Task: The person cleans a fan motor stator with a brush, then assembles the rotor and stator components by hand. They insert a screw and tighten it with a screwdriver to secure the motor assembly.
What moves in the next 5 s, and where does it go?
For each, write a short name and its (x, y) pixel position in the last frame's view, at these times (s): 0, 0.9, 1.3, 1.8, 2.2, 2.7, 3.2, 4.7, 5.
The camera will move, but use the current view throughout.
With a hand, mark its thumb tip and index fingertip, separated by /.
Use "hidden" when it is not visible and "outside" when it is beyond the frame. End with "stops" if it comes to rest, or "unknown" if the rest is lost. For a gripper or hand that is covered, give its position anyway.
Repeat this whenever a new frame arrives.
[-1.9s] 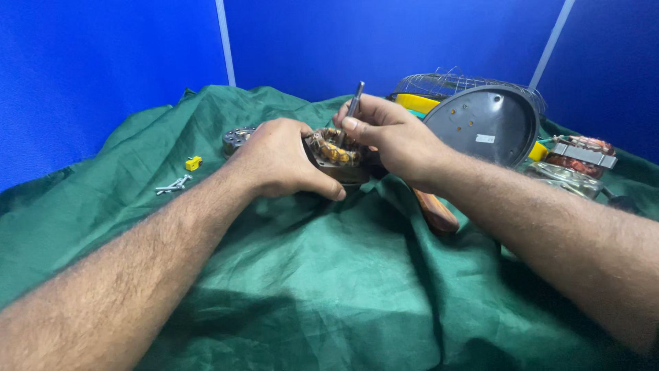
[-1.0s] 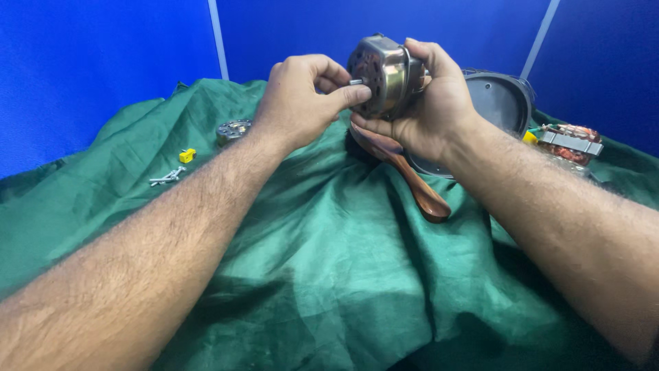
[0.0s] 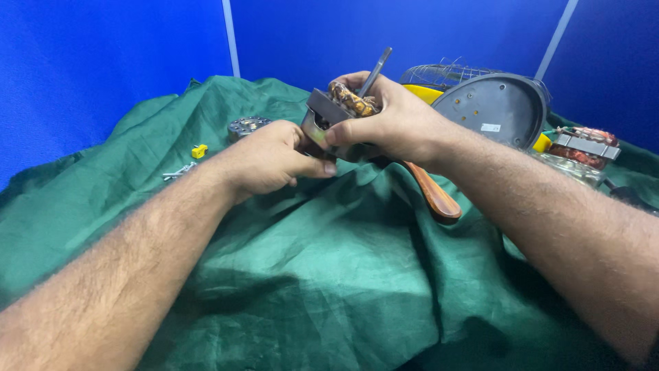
fan motor body with copper windings and shaft: (342, 115) (331, 173) (331, 169) (321, 152) (321, 145) (322, 154) (324, 147) (323, 155) (315, 157)
brass-coloured motor end cap: (247, 128) (247, 128) (247, 128) (247, 128) (247, 128) (247, 128) (247, 128) (406, 96) (394, 113)
left hand: (328, 171)/(330, 170) (324, 142)/(321, 167) (323, 133)/(314, 173) (328, 141)/(294, 147) (336, 167)/(303, 135) (305, 176)/(314, 144) (266, 116)/(252, 81) (352, 156)/(343, 138) (344, 154)/(336, 142)
right hand: (333, 139)/(334, 92) (333, 206)/(311, 131) (335, 148)/(317, 119) (356, 128)/(348, 132) (352, 165)/(343, 162) (340, 166)/(337, 161) (347, 163)/(348, 149) (409, 130)/(388, 66) (398, 144)/(379, 87)

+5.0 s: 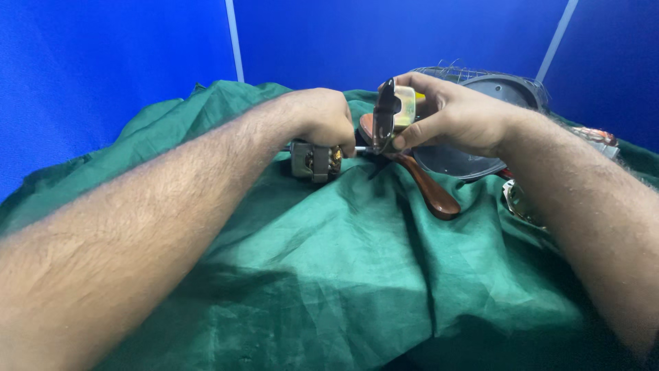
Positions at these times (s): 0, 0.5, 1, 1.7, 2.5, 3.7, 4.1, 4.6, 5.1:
fan motor body with copper windings and shaft: (316, 161) (306, 166) (297, 165) (302, 168) (311, 144) (306, 121) (312, 121) (308, 118) (304, 119)
brass-coloured motor end cap: (394, 115) (393, 109) (361, 138) (357, 139) (344, 136) (337, 116) (345, 128) (340, 116) (339, 120)
left hand: (345, 157)/(337, 146) (336, 155)/(333, 145) (332, 148)/(328, 140) (336, 155)/(330, 143) (311, 174)/(314, 127) (315, 145)/(311, 93) (318, 159)/(316, 93) (318, 153)/(312, 85) (314, 149)/(316, 90)
right hand: (399, 146)/(379, 91) (398, 148)/(376, 85) (369, 170)/(349, 108) (363, 166)/(346, 111) (344, 158)/(332, 118) (344, 113)/(334, 91) (356, 95)/(336, 110) (340, 128)/(330, 99) (341, 135)/(334, 104)

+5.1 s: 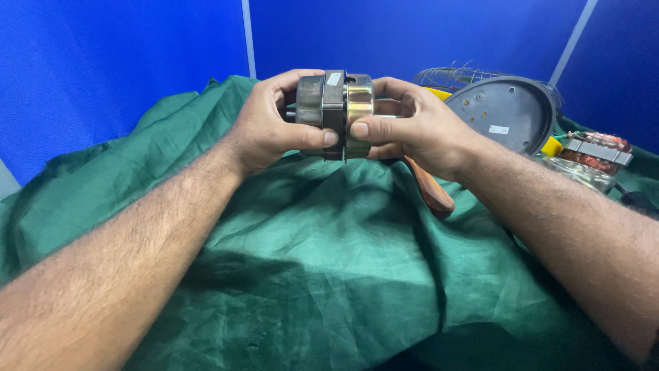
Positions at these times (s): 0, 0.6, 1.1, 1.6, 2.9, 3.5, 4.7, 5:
fan motor body with copper windings and shaft: (323, 111) (323, 118) (326, 127) (328, 131) (342, 140) (327, 111) (325, 149) (324, 147)
brass-coloured motor end cap: (358, 113) (357, 116) (359, 125) (361, 132) (371, 144) (358, 103) (351, 146) (349, 144)
left hand: (332, 142)/(337, 83) (332, 146)/(335, 91) (334, 154)/(339, 102) (336, 154)/(339, 106) (349, 160)/(340, 117) (349, 151)/(334, 74) (331, 180)/(345, 109) (336, 189)/(359, 116)
right hand: (360, 128)/(354, 98) (355, 131)/(350, 88) (353, 138)/(344, 96) (355, 132)/(345, 100) (365, 141)/(347, 119) (352, 146)/(373, 68) (345, 166)/(338, 135) (345, 164)/(356, 116)

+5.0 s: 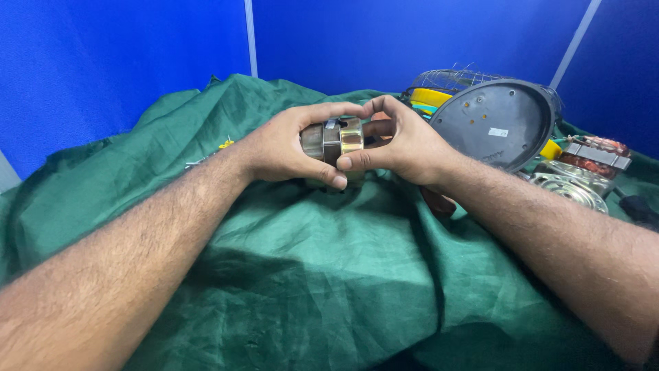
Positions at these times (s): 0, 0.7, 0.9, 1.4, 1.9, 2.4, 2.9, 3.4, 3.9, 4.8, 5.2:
fan motor body with copper windings and shaft: (326, 146) (324, 103) (331, 105) (345, 152) (343, 166) (335, 162) (332, 163) (332, 161) (337, 165) (339, 166) (333, 164)
brass-coloured motor end cap: (351, 143) (341, 72) (345, 75) (350, 120) (344, 135) (336, 131) (333, 131) (333, 132) (339, 134) (341, 136) (335, 135)
wooden brush with black bristles: (437, 200) (437, 200) (437, 200) (437, 200) (437, 200) (437, 200) (395, 138) (300, 94) (271, 104) stops
small yellow table fan with dark round base and wire cage: (484, 117) (484, 117) (484, 117) (484, 117) (484, 117) (484, 117) (484, 117) (484, 117) (484, 117) (414, 95) (442, 112)
left hand: (338, 188)/(361, 115) (332, 90)/(331, 55) (345, 101)/(330, 44) (311, 75)/(325, 111) (323, 111)/(329, 148) (314, 112)/(321, 148) (309, 111)/(320, 148) (308, 111)/(319, 149) (314, 113)/(323, 151) (318, 114)/(325, 151) (309, 114)/(318, 149)
right hand: (347, 163)/(359, 115) (369, 96)/(352, 71) (389, 59)/(328, 93) (368, 112)/(342, 117) (361, 129)/(339, 116) (395, 111)/(403, 116) (426, 157)/(427, 148) (336, 99)/(334, 91) (406, 124)/(385, 84) (369, 78)/(394, 54) (390, 108)/(403, 59)

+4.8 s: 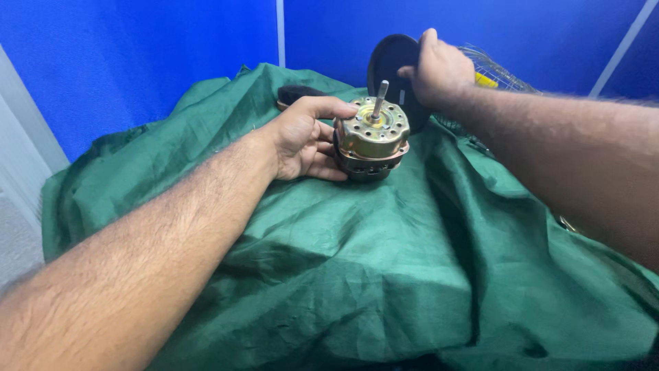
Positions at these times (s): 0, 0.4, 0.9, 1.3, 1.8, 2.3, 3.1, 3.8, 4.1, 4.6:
fan motor body with copper windings and shaft: (369, 162) (363, 159) (385, 154) (405, 164) (375, 164) (376, 163) (408, 157) stops
brass-coloured motor end cap: (373, 130) (366, 129) (388, 122) (409, 131) hidden hidden (416, 129) (407, 133) (402, 130) (418, 127)
small yellow table fan with dark round base and wire cage: (453, 88) (529, 97) stops
long silver screw: hidden hidden hidden hidden hidden hidden (407, 124) (404, 140) (402, 141) (397, 152)
left hand: (351, 106)/(354, 145) (343, 106)/(347, 143) (363, 99)/(371, 145) (390, 106)/(387, 157) (373, 108)/(384, 144) (376, 109)/(384, 146) (394, 93)/(387, 145) (398, 94)/(386, 135) (397, 94)/(391, 138) (402, 96)/(385, 130)
right hand: (402, 69)/(431, 43) (427, 102)/(443, 48) (462, 205)/(451, 154) (467, 48)/(456, 39) (282, 157)/(260, 149) (272, 135)/(270, 139) (422, 112)/(410, 102) (410, 126)/(408, 116) (413, 137)/(407, 123) (459, 110)/(457, 92)

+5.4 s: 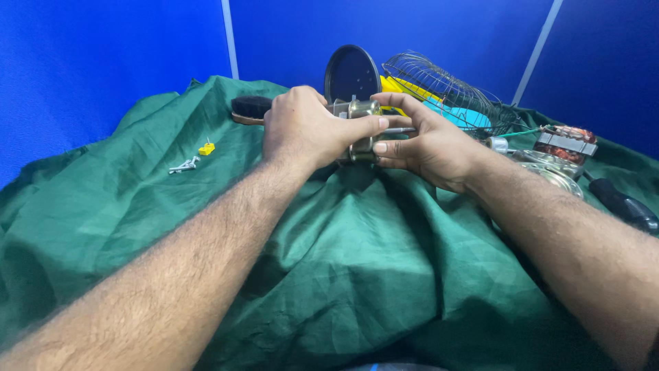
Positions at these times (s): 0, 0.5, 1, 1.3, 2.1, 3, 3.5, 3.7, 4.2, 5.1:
fan motor body with copper windings and shaft: (342, 129) (354, 135) (347, 146) (348, 146) (358, 151) (358, 150) (355, 150) stops
brass-coloured motor end cap: (364, 132) (375, 138) (375, 146) (374, 145) (384, 149) (383, 146) (379, 154) (377, 149) stops
black-handled screwdriver: (613, 198) (613, 198) (613, 198) (613, 198) (613, 198) (613, 198) (613, 198) (613, 198) (606, 188) (494, 85)
left hand: (383, 126)/(332, 136) (388, 165)/(322, 107) (331, 173)/(314, 155) (344, 162)/(330, 111) (359, 102)/(326, 141) (347, 135)/(342, 128) (345, 130)/(343, 131) (343, 128)/(339, 130) stops
right hand: (380, 146)/(373, 102) (385, 179)/(366, 119) (382, 178)/(367, 113) (373, 176)/(359, 110) (387, 112)/(377, 142) (408, 98)/(399, 105) (387, 141)/(379, 130) (406, 109)/(402, 104) (575, 176)/(599, 173) (473, 88)/(461, 83)

